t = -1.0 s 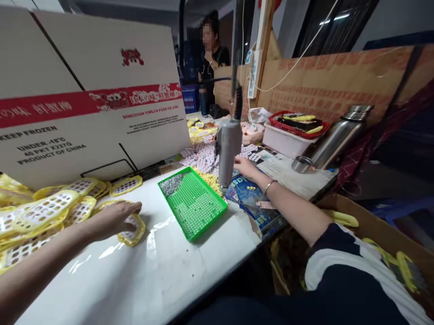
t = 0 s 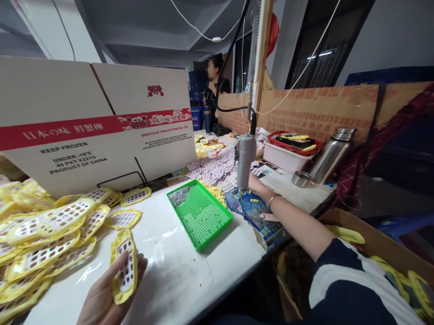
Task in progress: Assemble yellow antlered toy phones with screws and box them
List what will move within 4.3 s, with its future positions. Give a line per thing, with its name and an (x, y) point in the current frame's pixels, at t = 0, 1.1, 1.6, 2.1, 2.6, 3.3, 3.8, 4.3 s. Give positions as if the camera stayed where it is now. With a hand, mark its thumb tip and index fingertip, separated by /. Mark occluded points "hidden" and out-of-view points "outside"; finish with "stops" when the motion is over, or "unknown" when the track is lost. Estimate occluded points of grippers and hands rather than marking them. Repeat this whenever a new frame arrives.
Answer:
yellow toy phone front shell: hidden (155, 270) (164, 280) (167, 282) (169, 280) (159, 271) (156, 271) (154, 267)
white keypad: hidden (191, 254) (161, 282) (158, 287) (164, 279) (149, 274) (144, 276) (153, 265)
right hand: (232, 176)/(234, 174) (200, 257)/(193, 265) (167, 266)/(166, 277) (155, 266)/(161, 260) (163, 284)/(167, 272) (144, 248)/(145, 255) (134, 266)/(136, 263) (162, 304)/(155, 287)

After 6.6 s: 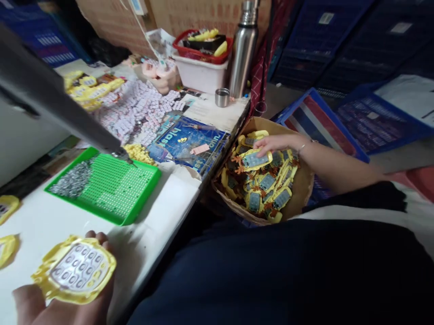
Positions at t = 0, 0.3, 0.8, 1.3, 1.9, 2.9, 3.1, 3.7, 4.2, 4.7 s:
yellow toy phone front shell: (76, 269) (83, 273) (65, 305) outside outside outside outside outside outside outside
white keypad: (76, 266) (81, 271) (61, 304) outside outside outside outside outside outside outside
small yellow button piece: (96, 276) (102, 280) (86, 314) outside outside outside outside outside outside outside
yellow antlered phone back shell: (255, 160) (203, 177) (99, 247) (88, 320) (81, 300) (86, 290) (85, 292) stops
left hand: (30, 274)/(58, 239) (18, 299)/(64, 246) outside/(49, 267) outside/(19, 298) outside/(36, 305) outside/(29, 295) outside/(29, 292) outside/(37, 289) outside/(32, 290) outside/(33, 289)
right hand: (253, 158)/(256, 157) (201, 177)/(208, 170) (85, 252)/(106, 231) (93, 307)/(126, 285) (96, 283)/(99, 277) (79, 269)/(85, 267) (81, 269)/(86, 267) (122, 274)/(117, 261) (93, 273)/(101, 270) (96, 273)/(105, 268)

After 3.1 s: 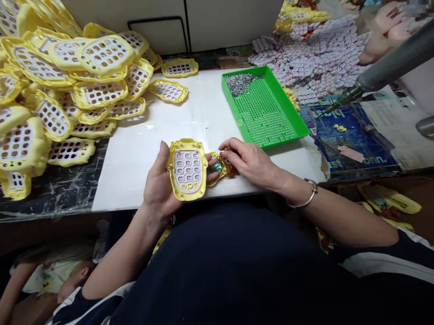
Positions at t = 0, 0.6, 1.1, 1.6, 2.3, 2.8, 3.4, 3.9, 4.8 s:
yellow toy phone front shell: (188, 170) (187, 169) (187, 169) (187, 168) (186, 168) (186, 170) (182, 170) (165, 170) (192, 172)
white keypad: (188, 167) (187, 166) (187, 167) (187, 165) (186, 165) (186, 167) (182, 167) (164, 166) (192, 168)
small yellow button piece: (189, 186) (187, 185) (187, 186) (188, 184) (186, 184) (186, 186) (183, 187) (167, 182) (196, 187)
yellow antlered phone back shell: (215, 168) (214, 169) (215, 169) (214, 168) (215, 168) (215, 169) (216, 167) (199, 172) (225, 160)
left hand: (163, 143)/(201, 137) (164, 138)/(201, 138) (162, 143)/(197, 137) (163, 141)/(197, 136) (162, 141)/(199, 135) (161, 143)/(199, 143) (154, 144)/(194, 145) (157, 149)/(173, 143) (170, 151)/(192, 145)
right hand: (223, 153)/(219, 154) (227, 180)/(232, 170) (229, 163)/(227, 166) (224, 164)/(230, 166) (219, 152)/(218, 151) (218, 150)/(218, 156) (227, 148)/(228, 152) (219, 192)/(210, 176) (223, 160)/(217, 143)

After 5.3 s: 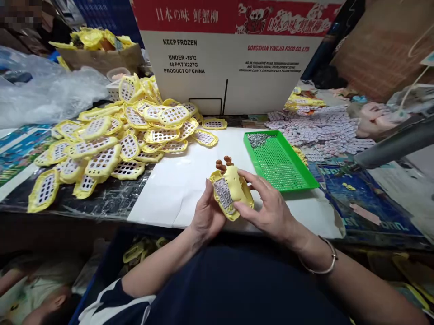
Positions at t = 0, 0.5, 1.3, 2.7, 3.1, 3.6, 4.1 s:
yellow toy phone front shell: (222, 195) (226, 196) (230, 198) (233, 198) (231, 191) (245, 206) (246, 210)
yellow antlered phone back shell: (237, 188) (231, 192) (233, 194) (235, 194) (233, 187) (245, 202) (246, 206)
left hand: (211, 174)/(227, 167) (215, 182)/(225, 169) (223, 200)/(227, 170) (230, 213)/(230, 171) (226, 187)/(228, 172) (244, 196)/(240, 185) (244, 194)/(245, 190)
right hand: (237, 200)/(235, 171) (231, 206)/(227, 176) (238, 213)/(229, 182) (242, 211)/(232, 185) (233, 208)/(230, 181) (248, 193)/(241, 182) (249, 190)/(245, 190)

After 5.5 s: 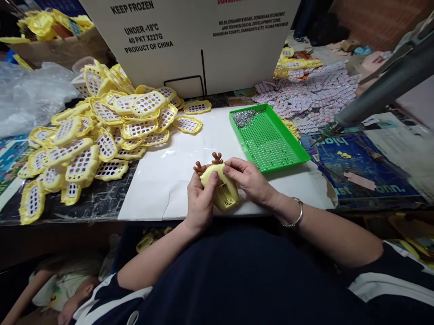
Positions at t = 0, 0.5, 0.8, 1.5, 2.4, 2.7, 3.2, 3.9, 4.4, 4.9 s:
yellow toy phone front shell: (220, 190) (217, 184) (225, 187) (229, 187) (213, 179) (215, 186) (206, 179) (204, 173) (224, 185) (221, 193)
yellow antlered phone back shell: (220, 186) (217, 181) (224, 183) (229, 184) (212, 176) (215, 182) (206, 175) (204, 169) (224, 178) (220, 189)
left hand: (217, 171)/(217, 166) (217, 178)/(218, 173) (226, 185)/(225, 181) (228, 184)/(228, 181) (206, 173)/(210, 172) (217, 179)/(212, 169) (210, 176)/(199, 166) (206, 167)/(201, 160) (208, 188)/(209, 179) (213, 196)/(215, 190)
right hand: (219, 169)/(223, 175) (227, 164)/(234, 143) (218, 175)/(223, 175) (222, 171)/(226, 164) (218, 161)/(218, 154) (220, 170)/(228, 175) (220, 177)/(221, 179) (221, 177)/(220, 169) (237, 185)/(245, 173) (224, 192)/(223, 182)

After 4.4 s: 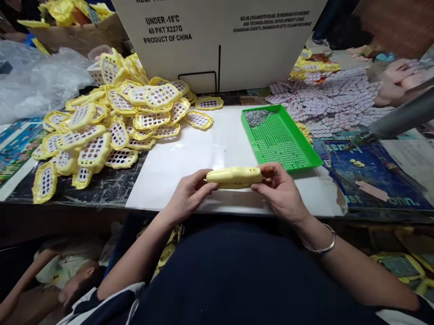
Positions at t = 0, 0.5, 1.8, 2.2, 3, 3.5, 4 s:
yellow toy phone front shell: (234, 182) (230, 189) (233, 194) (248, 181) (243, 174) (245, 179) (244, 180)
yellow antlered phone back shell: (234, 175) (230, 186) (233, 191) (248, 179) (243, 171) (245, 176) (245, 178)
gray electric screwdriver: (403, 120) (403, 120) outside (422, 35) (330, 66) hidden (342, 63)
left hand: (218, 184)/(219, 175) (222, 192)/(224, 186) (236, 174)/(250, 178) (251, 158)/(252, 164) (249, 159)/(243, 157) (249, 162)/(242, 157) (249, 163)/(241, 158)
right hand: (247, 184)/(255, 172) (234, 189)/(233, 179) outside/(397, 100) (345, 74)/(338, 72) (292, 80)/(277, 91) (357, 37)/(310, 70) (286, 99)/(277, 103)

